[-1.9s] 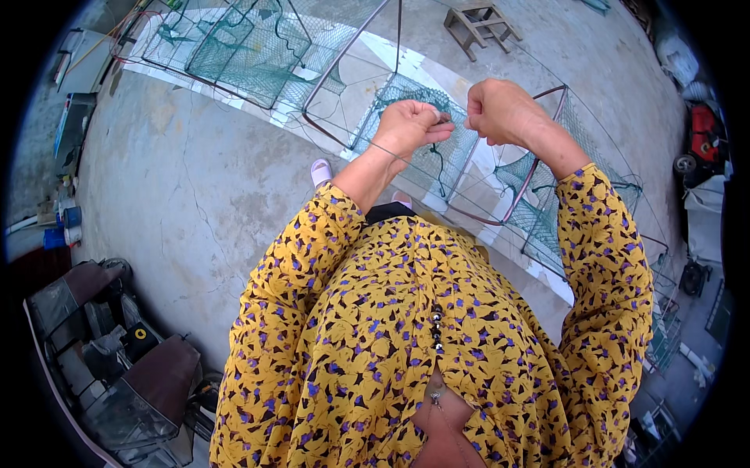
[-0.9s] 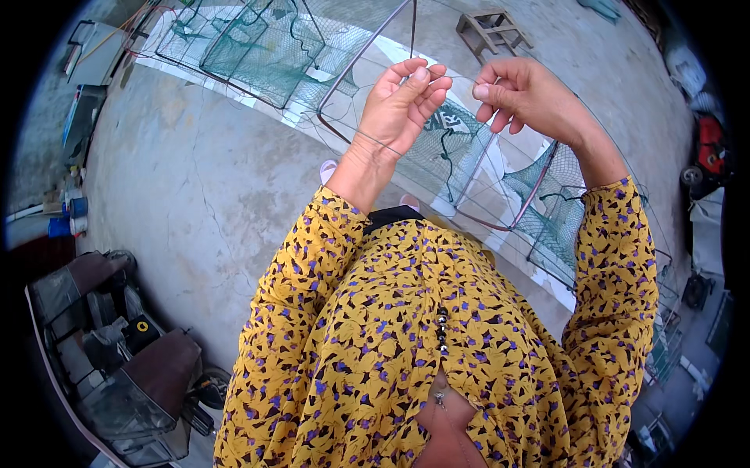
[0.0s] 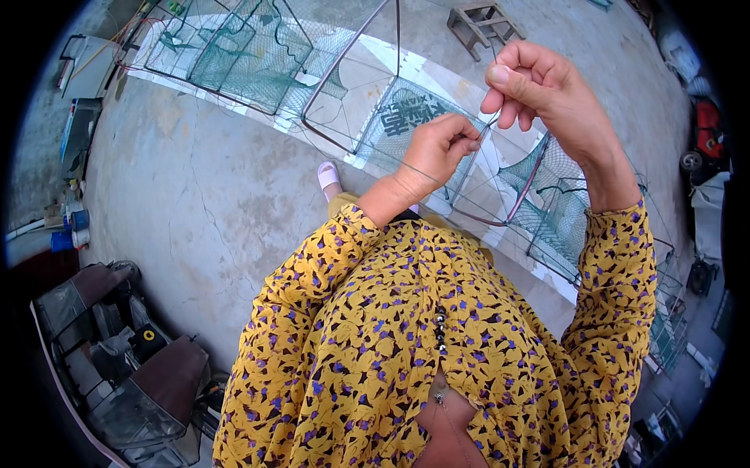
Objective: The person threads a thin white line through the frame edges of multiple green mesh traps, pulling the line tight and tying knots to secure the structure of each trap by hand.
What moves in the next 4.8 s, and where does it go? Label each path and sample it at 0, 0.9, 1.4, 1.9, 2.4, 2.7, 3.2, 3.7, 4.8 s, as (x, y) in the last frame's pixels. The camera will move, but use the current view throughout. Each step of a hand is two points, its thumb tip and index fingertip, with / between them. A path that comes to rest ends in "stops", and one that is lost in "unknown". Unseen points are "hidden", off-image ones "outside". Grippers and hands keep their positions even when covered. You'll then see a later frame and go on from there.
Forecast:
thin green twine: (487, 119) (475, 146) (476, 139) (485, 116) (484, 104) (466, 108) (469, 115) (472, 117) (461, 138)
left hand: (468, 142)/(472, 138) (461, 141)/(468, 139) (462, 141)/(465, 138) (488, 141)/(472, 138) (478, 138)/(469, 135) (460, 131)/(452, 130) (459, 131)/(450, 129) (463, 133)/(454, 129) (459, 136)/(448, 134)
right hand: (492, 73)/(493, 83) (490, 169)/(492, 161) (473, 108)/(473, 104) (488, 53)/(488, 56) (510, 35)/(502, 36) (503, 120)/(503, 113) (507, 114)/(498, 111) (502, 110)/(501, 109) (477, 143)/(476, 133)

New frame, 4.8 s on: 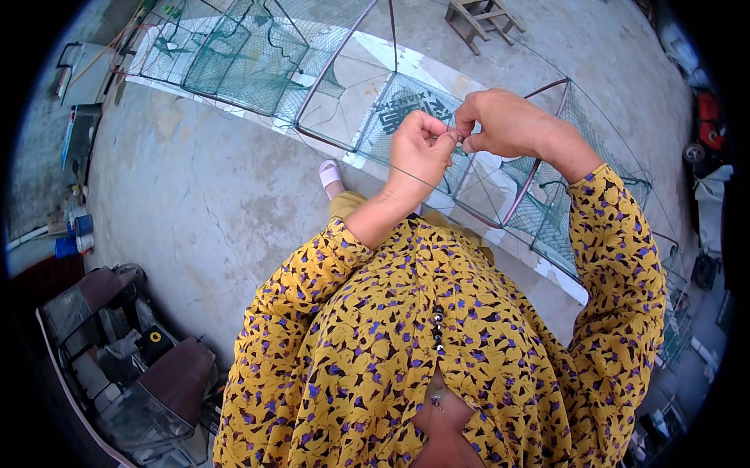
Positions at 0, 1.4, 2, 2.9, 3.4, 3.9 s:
thin green twine: (458, 137) (461, 142) (475, 139) (498, 170) (536, 99) (552, 79)
left hand: (456, 136)/(445, 133) (457, 144)/(467, 152) (471, 149)/(464, 137) (484, 140)/(480, 133) (509, 117)/(507, 116) (544, 89)/(543, 97)
right hand: (474, 142)/(473, 132) (474, 134)/(476, 132) (481, 119)/(489, 117) (519, 212)/(531, 206) (570, 55)/(566, 62) (559, 93)/(557, 89)

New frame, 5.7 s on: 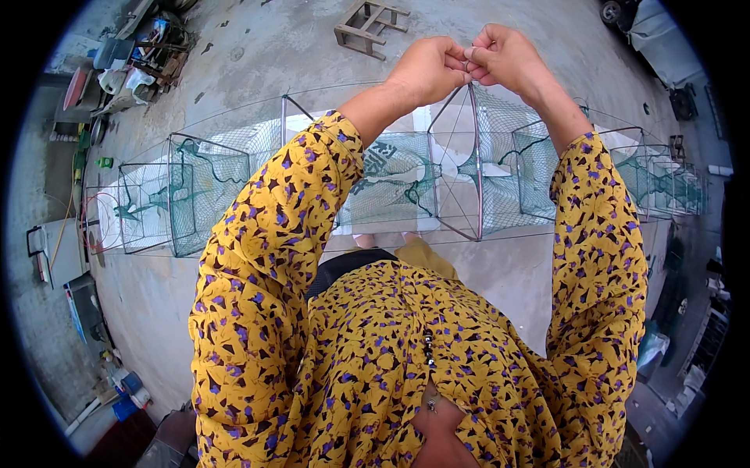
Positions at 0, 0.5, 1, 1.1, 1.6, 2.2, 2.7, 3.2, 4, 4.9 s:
thin green twine: (468, 66) (495, 66) (527, 93) (529, 95) (529, 94) (520, 100) (519, 96) (523, 95) (521, 88) (539, 69)
left hand: (464, 75)/(463, 62) (489, 71)/(489, 67) (522, 90)/(526, 85) (523, 92)/(528, 87) (528, 96)/(533, 88) (515, 95)/(529, 91) (518, 89)/(528, 87) (524, 93)/(526, 87) (523, 62)/(536, 52) (538, 59)/(523, 53)
right hand: (468, 49)/(474, 53) (499, 57)/(506, 61) (519, 93)/(520, 98) (522, 92)/(521, 99) (526, 87)/(524, 87) (525, 99)/(516, 95) (524, 100)/(512, 96) (528, 96)/(515, 85) (527, 97)/(514, 88) (543, 67)/(548, 66)

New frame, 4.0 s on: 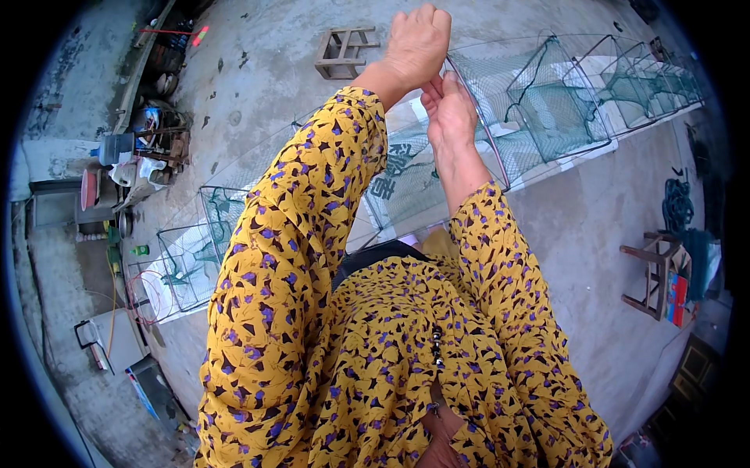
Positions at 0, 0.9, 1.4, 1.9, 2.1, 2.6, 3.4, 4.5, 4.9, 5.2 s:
thin green twine: (443, 68) (450, 43) (462, 45) (450, 46) (448, 50) (458, 60) (469, 62) (480, 58) (479, 62) (474, 65)
left hand: (435, 43)/(441, 28) (445, 34)/(431, 35) (453, 49)/(451, 46) (447, 51)/(446, 45) (449, 52)/(446, 45) (456, 53)/(457, 49) (466, 56)/(470, 51) (476, 60)/(480, 53) stops
right hand: (452, 74)/(438, 71) (452, 40)/(458, 37) (460, 33)/(467, 33) (462, 41)/(465, 42) (453, 52)/(458, 51) (457, 65)/(461, 57) (474, 67)/(480, 66) (483, 60)/(482, 61) (483, 55)/(483, 59) (476, 62)/(475, 62)

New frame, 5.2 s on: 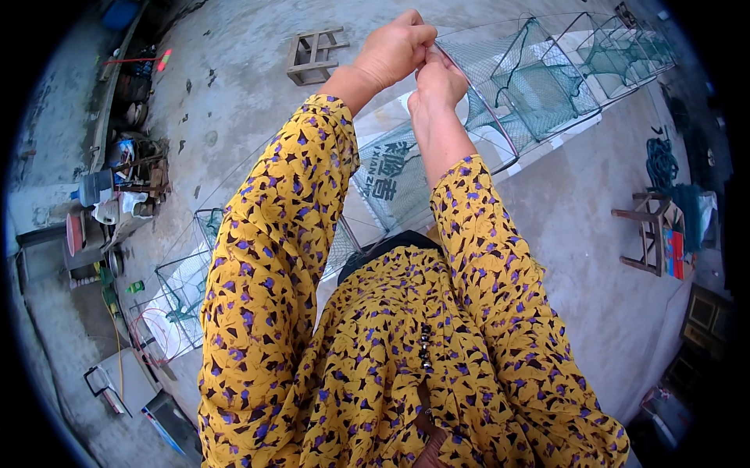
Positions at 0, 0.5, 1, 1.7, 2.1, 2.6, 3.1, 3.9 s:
thin green twine: (427, 51) (431, 56) (427, 54) (420, 52) (422, 36) (345, 89) (312, 98) (295, 102)
left hand: (426, 46)/(429, 41) (423, 45)/(415, 47) (419, 44)/(408, 40) (416, 39)/(407, 43) (413, 34)/(402, 38) (343, 109)/(331, 104) (308, 104)/(313, 104) (286, 109)/(290, 112)
right hand: (429, 48)/(428, 48) (427, 46)/(427, 49) (427, 49)/(422, 51) (418, 70)/(419, 68) (423, 32)/(419, 23) (340, 63)/(346, 57) (299, 94)/(305, 93) (290, 86)/(293, 88)

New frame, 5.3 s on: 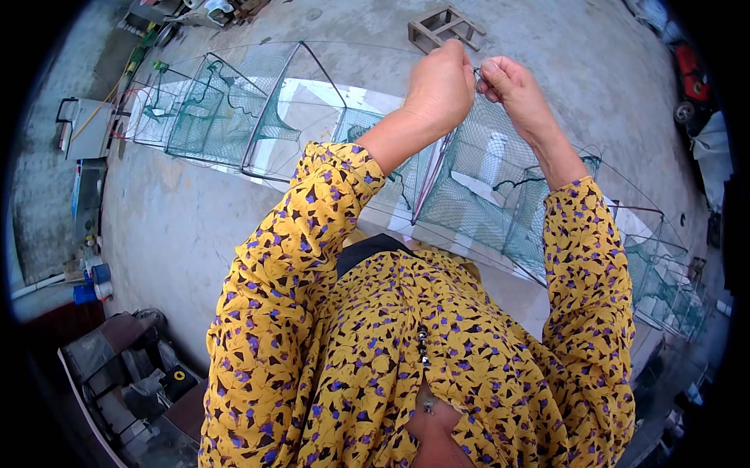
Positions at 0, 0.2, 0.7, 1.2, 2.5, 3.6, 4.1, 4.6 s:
thin green twine: (478, 75) (483, 72) (469, 70) (461, 65) (451, 87) stops
left hand: (468, 65)/(459, 63) (468, 65)/(461, 60) (473, 75)/(463, 66) (459, 69)/(450, 72) (447, 92)/(444, 95) (447, 95)/(445, 94) (454, 98)/(454, 103) (452, 96)/(454, 103)
right hand: (484, 61)/(477, 72) (490, 65)/(489, 72) (468, 64)/(470, 65) (464, 61)/(461, 64) (450, 84)/(452, 91) (453, 90)/(453, 98) stops

